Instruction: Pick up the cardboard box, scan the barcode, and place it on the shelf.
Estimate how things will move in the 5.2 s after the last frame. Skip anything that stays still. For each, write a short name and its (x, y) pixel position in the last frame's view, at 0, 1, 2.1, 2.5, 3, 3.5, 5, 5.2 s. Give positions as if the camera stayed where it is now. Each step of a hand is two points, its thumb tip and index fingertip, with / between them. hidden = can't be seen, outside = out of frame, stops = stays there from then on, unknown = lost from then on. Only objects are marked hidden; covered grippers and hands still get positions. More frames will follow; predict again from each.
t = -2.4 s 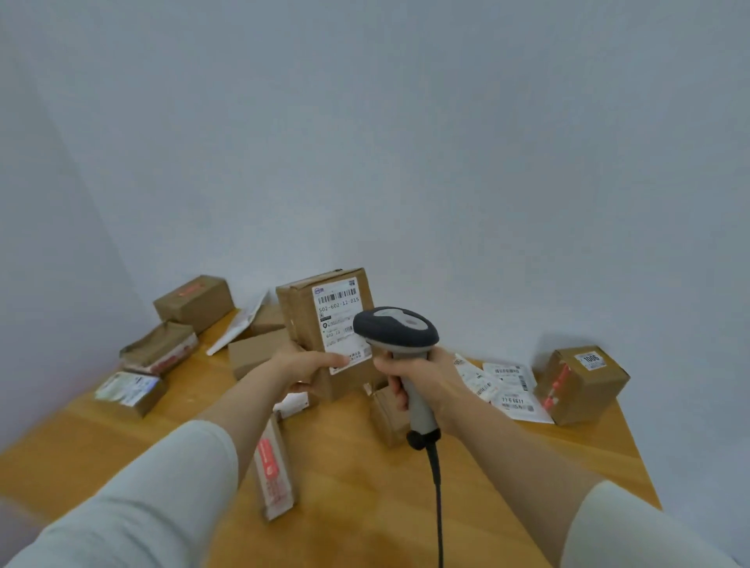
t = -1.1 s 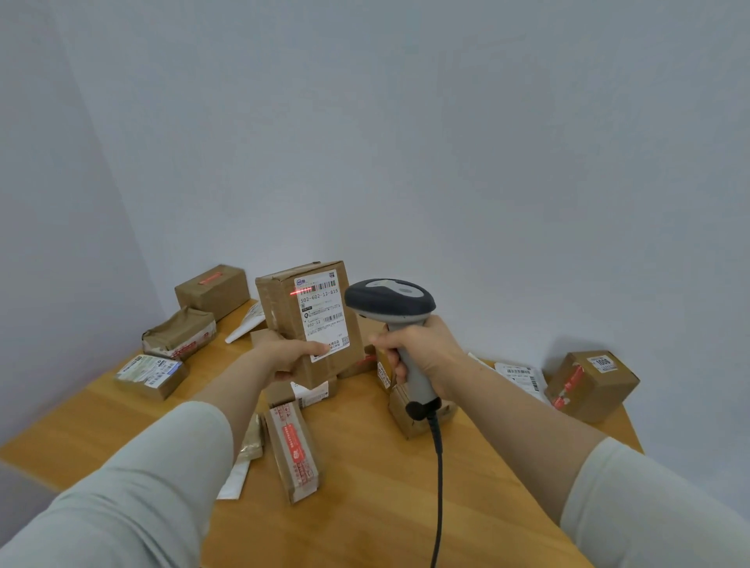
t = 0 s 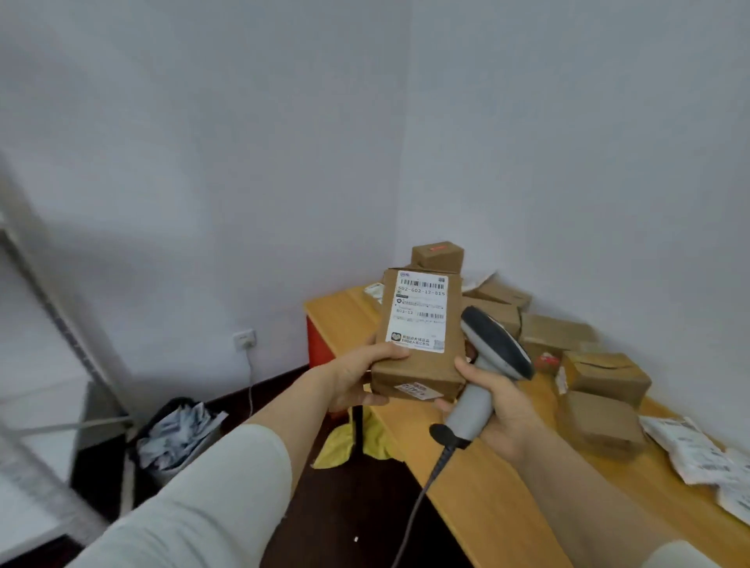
gray and black barcode scanner: (486, 369) outside outside outside outside outside (520, 475) (562, 440)
cardboard box with white label and small sticker: (418, 331) hidden outside outside outside outside hidden hidden

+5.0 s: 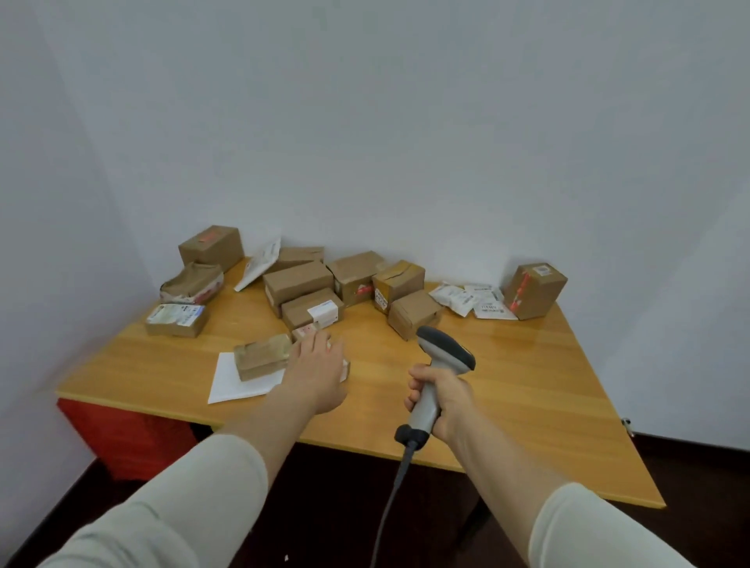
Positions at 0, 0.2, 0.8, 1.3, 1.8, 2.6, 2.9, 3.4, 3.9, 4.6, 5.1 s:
gray and black barcode scanner: (438, 372) (430, 334) (419, 258) (409, 262) (442, 258) (486, 317) (494, 336) (501, 350) (485, 347) (477, 302) (473, 293)
taped cardboard box with red strip and torn sticker: (357, 276) (357, 276) (357, 276) (363, 277) (386, 248) (429, 342) (442, 382) (445, 400) (445, 385) (399, 321) (379, 304)
left hand: (344, 377)/(342, 329) (352, 342)/(349, 305) (362, 282)/(350, 256) (364, 283)/(344, 247) (395, 239)/(378, 252) (445, 345)/(430, 337) (455, 366)/(447, 352) (465, 417)/(460, 357) (429, 356)/(418, 379) (427, 333)/(395, 325) (411, 315)/(364, 304)
right hand: (406, 378)/(411, 377) (405, 340)/(411, 340) (402, 262)/(405, 261) (394, 265)/(395, 266) (424, 259)/(424, 261) (468, 326)/(467, 320) (477, 346)/(479, 343) (486, 357)/(489, 357) (474, 355)/(475, 353) (463, 310)/(462, 311) (459, 311)/(469, 308)

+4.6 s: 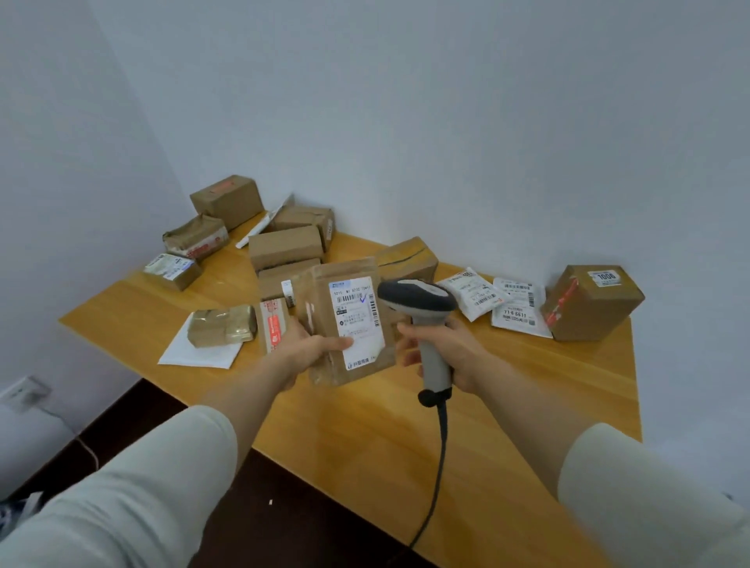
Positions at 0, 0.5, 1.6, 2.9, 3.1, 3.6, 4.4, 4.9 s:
gray and black barcode scanner: (424, 323) (405, 313) (410, 304) hidden hidden hidden hidden hidden
taped cardboard box with red strip and torn sticker: (346, 321) (327, 295) (318, 300) hidden hidden hidden hidden hidden
left hand: (354, 349)/(325, 328) (339, 320)/(299, 294) (319, 325)/(308, 314) unknown
right hand: (395, 331)/(401, 330) (376, 335)/(390, 334) (376, 321)/(384, 307) unknown

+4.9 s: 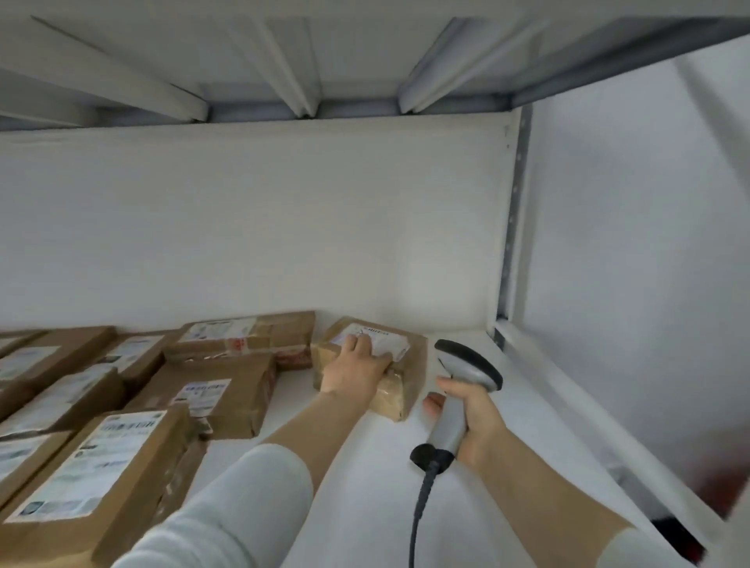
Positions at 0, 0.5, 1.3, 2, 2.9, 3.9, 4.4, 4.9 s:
gray and black barcode scanner: (461, 389) (466, 389) (509, 480) hidden hidden hidden hidden hidden
taped cardboard box with red strip and torn sticker: (373, 364) (363, 335) (363, 343) hidden hidden hidden hidden hidden
left hand: (377, 373)/(386, 356) (368, 340)/(370, 325) (410, 457)/(410, 395) unknown
right hand: (430, 385)/(431, 384) (432, 385)/(431, 383) (469, 473)/(466, 472) unknown

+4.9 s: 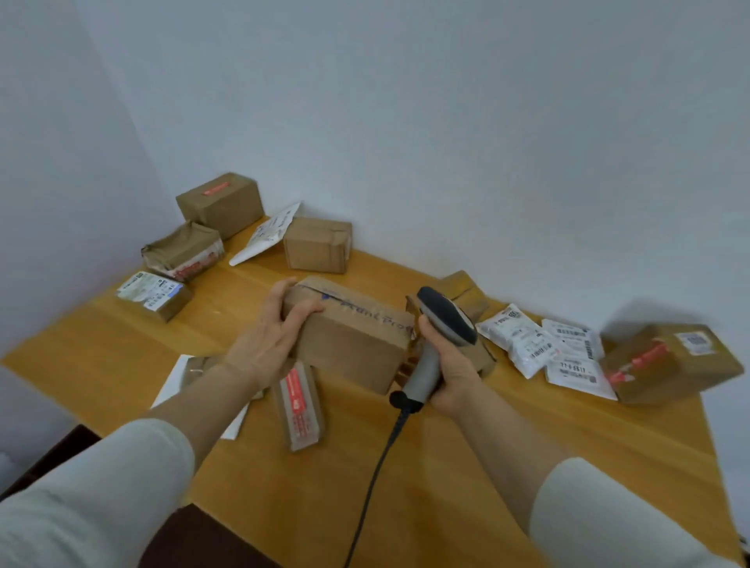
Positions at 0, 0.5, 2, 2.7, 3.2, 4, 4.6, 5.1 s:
gray and black barcode scanner: (438, 340) (521, 430) (494, 408) (485, 411) (486, 412) (433, 404) outside hidden
long cardboard box with blue lettering: (349, 333) (421, 426) (398, 382) (358, 361) (352, 362) (321, 408) outside hidden
left hand: (295, 359)/(319, 304) (381, 415)/(356, 344) (415, 430)/(363, 372) (379, 402)/(328, 355) (374, 405)/(325, 356) (340, 455)/(299, 400) outside unknown
right hand: (411, 319)/(411, 337) (483, 444)/(486, 438) (461, 412)/(464, 403) (443, 428)/(464, 434) (444, 429)/(466, 437) (392, 431)/(401, 410) outside unknown

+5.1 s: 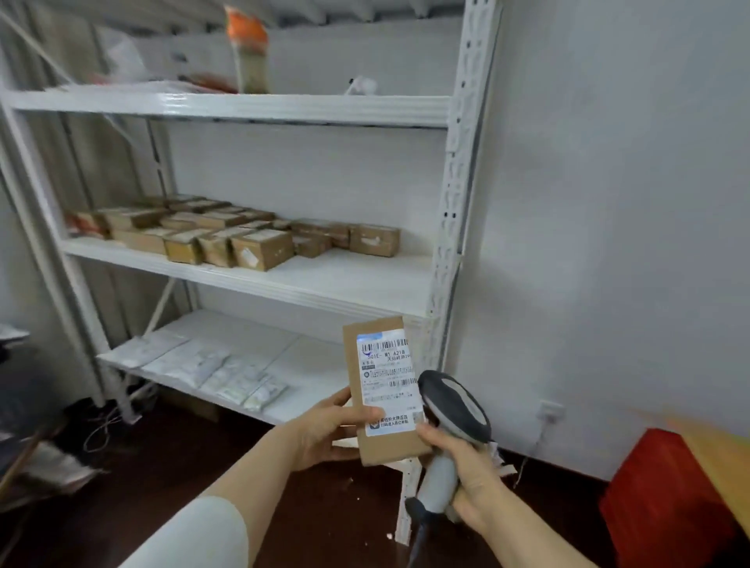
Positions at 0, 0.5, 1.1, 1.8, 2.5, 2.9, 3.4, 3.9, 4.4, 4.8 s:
gray and black barcode scanner: (449, 431) (347, 346) (357, 279) (312, 257) (315, 258) (356, 280) (551, 425) outside outside outside
long cardboard box with blue lettering: (387, 389) (299, 315) (324, 252) (286, 234) (280, 232) (283, 239) hidden hidden hidden hidden
left hand: (385, 421)/(382, 394) (304, 349)/(291, 327) (319, 260)/(317, 269) (289, 248)/(291, 232) (290, 250)/(292, 239) (336, 275)/(345, 255) (516, 390)/(521, 387) outside outside outside
right hand: (412, 439)/(416, 424) (322, 343)/(326, 344) (339, 268)/(343, 278) (298, 247)/(298, 258) (304, 251)/(303, 257) (343, 267)/(344, 278) (530, 396)/(527, 412) outside outside outside

